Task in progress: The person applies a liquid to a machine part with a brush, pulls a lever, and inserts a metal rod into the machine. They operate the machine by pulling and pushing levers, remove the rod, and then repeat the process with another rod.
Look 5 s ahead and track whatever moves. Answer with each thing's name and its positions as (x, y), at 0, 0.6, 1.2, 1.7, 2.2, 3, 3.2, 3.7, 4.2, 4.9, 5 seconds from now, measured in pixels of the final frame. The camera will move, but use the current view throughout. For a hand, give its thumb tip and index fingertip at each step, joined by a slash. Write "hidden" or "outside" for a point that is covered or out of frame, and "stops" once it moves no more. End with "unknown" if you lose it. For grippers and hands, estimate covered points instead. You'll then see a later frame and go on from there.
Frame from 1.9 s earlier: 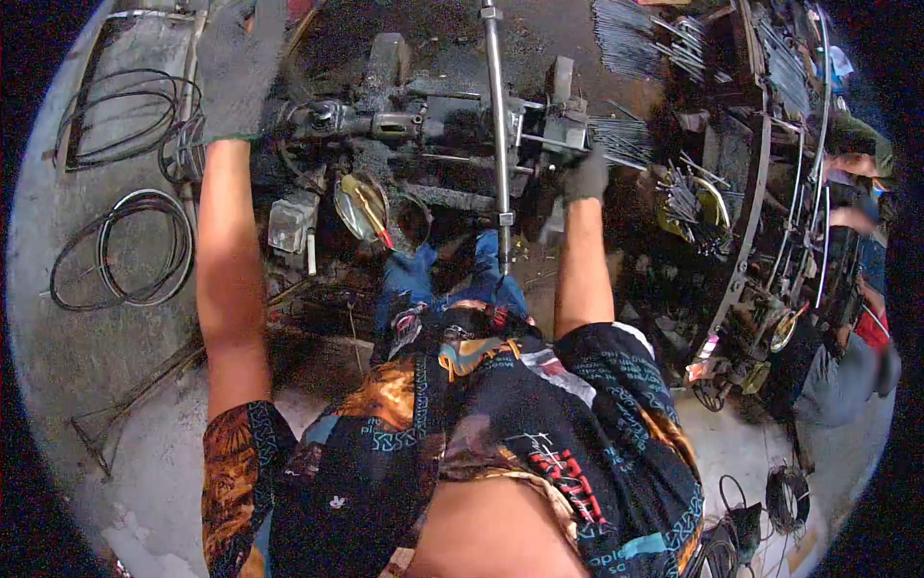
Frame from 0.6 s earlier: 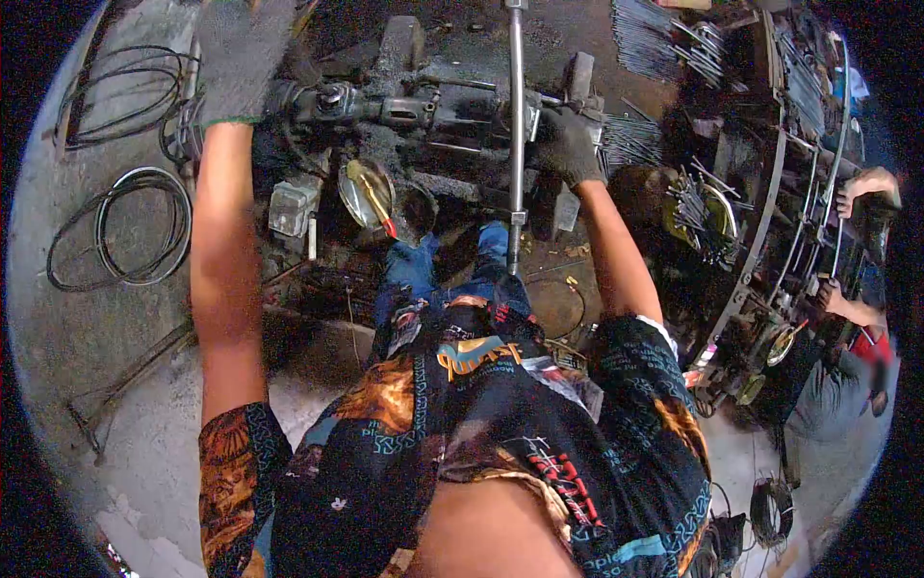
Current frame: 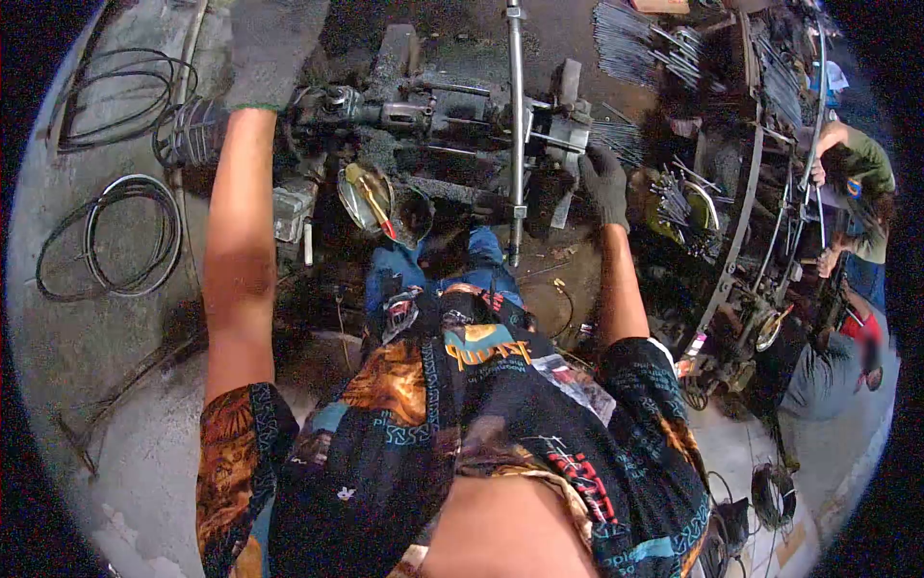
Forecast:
long steel vise handle with end nuts: (518, 116) (518, 116) (518, 116) (518, 116) (553, 117) (506, 106) (481, 39) (477, 107) (479, 116) (540, 119) (533, 114)
thin metal rod: (488, 124) (477, 124) (466, 122) (492, 126) (495, 125) (477, 125) stops
machine lever with brown knob: hidden hidden outside outside outside outside outside (283, 8) (298, 2) outside outside
sliding metal vise carriage: (498, 116) (498, 116) (498, 116) (532, 125) (549, 129) (503, 130) stops
right hand: (580, 160)/(589, 147) (420, 132)/(437, 117) (399, 145)/(417, 126) (520, 130)/(541, 134) (533, 126)/(555, 131) (455, 165)/(478, 165) (478, 61)/(508, 29) (555, 110)/(571, 115) (438, 214)/(446, 192) (480, 160)/(467, 179) (450, 123)/(449, 150)

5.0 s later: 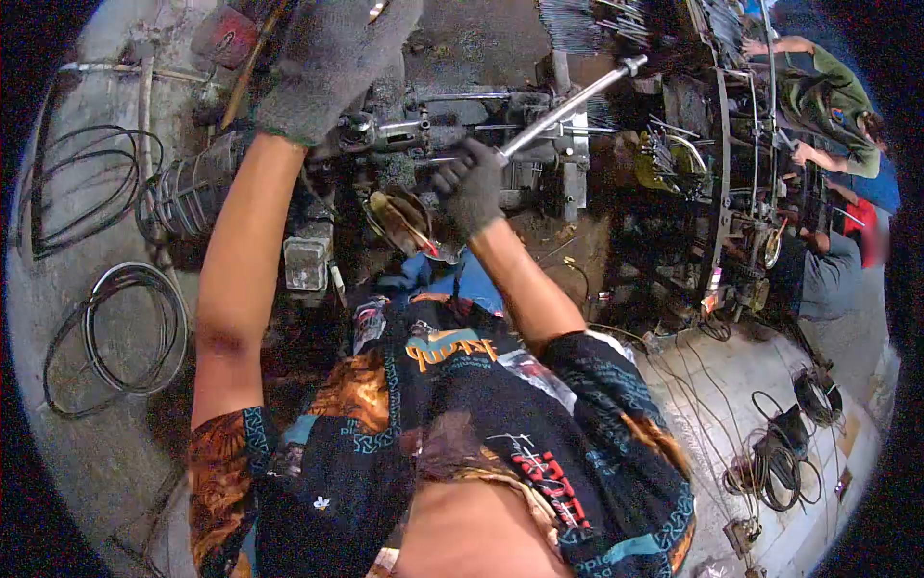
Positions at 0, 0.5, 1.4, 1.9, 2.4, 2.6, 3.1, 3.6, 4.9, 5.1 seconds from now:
brush with red-tipped handle: (406, 225) (406, 225) (487, 165) (484, 163) (487, 167) (493, 147) stops
machine lever with brown knob: (375, 10) (353, 20) (313, 41) (297, 49) (290, 52) (286, 50) (283, 47) (279, 47) (269, 49) (268, 50)
left hand: outside (405, 20)/(396, 10) (336, 8)/(337, 5) (324, 16)/(331, 16) (322, 20)/(331, 20) (322, 16)/(329, 19) (309, 23)/(317, 21) (294, 13)/(302, 9) (287, 15)/(296, 13) (307, 15)/(316, 11)
right hand: (466, 134)/(473, 160) (440, 197)/(445, 183) (498, 188)/(500, 187) (492, 189)/(496, 186) (494, 189)/(499, 186) (495, 174)/(502, 162) (497, 176)/(500, 152) (493, 185)/(499, 171) (491, 185)/(495, 167) (497, 176)/(498, 153)

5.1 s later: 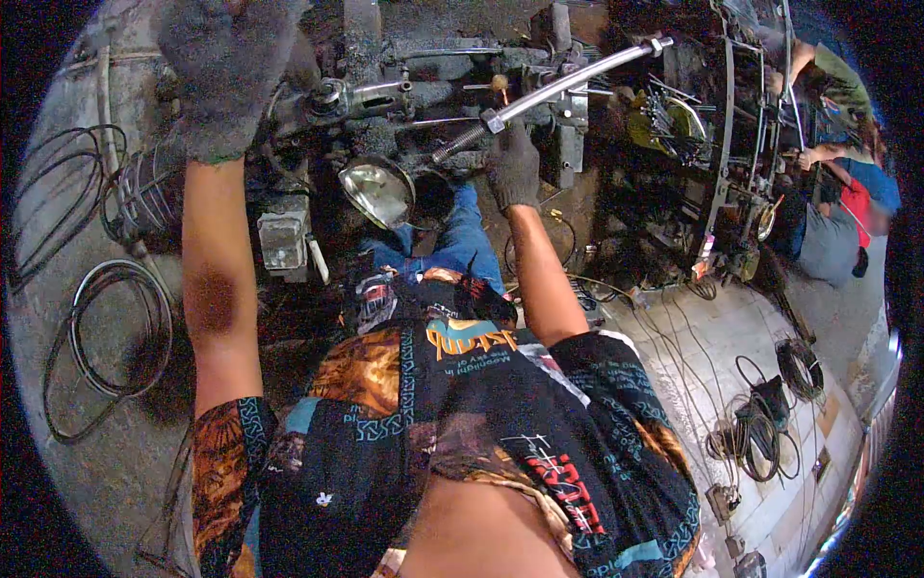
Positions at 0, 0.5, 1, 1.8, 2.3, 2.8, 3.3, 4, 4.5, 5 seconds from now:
long steel vise handle with end nuts: (563, 84) (563, 84) (563, 84) (563, 84) (563, 84) (563, 84) (464, 75) (430, 73) (427, 79) (435, 100)
brush with red-tipped handle: (505, 107) (432, 146) (377, 181) (317, 225) stops
thin metal rod: (482, 88) (482, 88) (482, 88) (482, 88) (482, 88) (482, 88) (418, 85) (390, 87) (385, 90) (385, 104)
machine lever with brown knob: (234, 6) (233, 10) hidden hidden hidden (268, 35) (268, 35) (268, 35) (256, 20) (274, 38)
small white switch lever: (318, 259) (318, 259) (318, 259) (318, 259) (283, 259) (279, 234) (238, 260) stops
sliding metal vise carriage: (539, 92) (539, 92) (539, 92) (539, 92) (539, 92) (494, 82) (462, 84) (431, 83) (436, 84) (443, 95)
left hand: outside outside outside (287, 239)/(279, 230) (308, 266)/(303, 274) (305, 223)/(310, 212) (332, 255)/(324, 248) (276, 226)/(267, 212) (181, 93)/(165, 42) (194, 84)/(202, 35)
right hand: (496, 135)/(498, 111) (456, 182)/(457, 159) (409, 217)/(400, 174) (549, 110)/(553, 101) (526, 76)/(530, 80) (524, 76)/(519, 83) (488, 84)/(494, 84) (445, 78)/(460, 87) (444, 100)/(451, 88) (447, 110)/(457, 93)

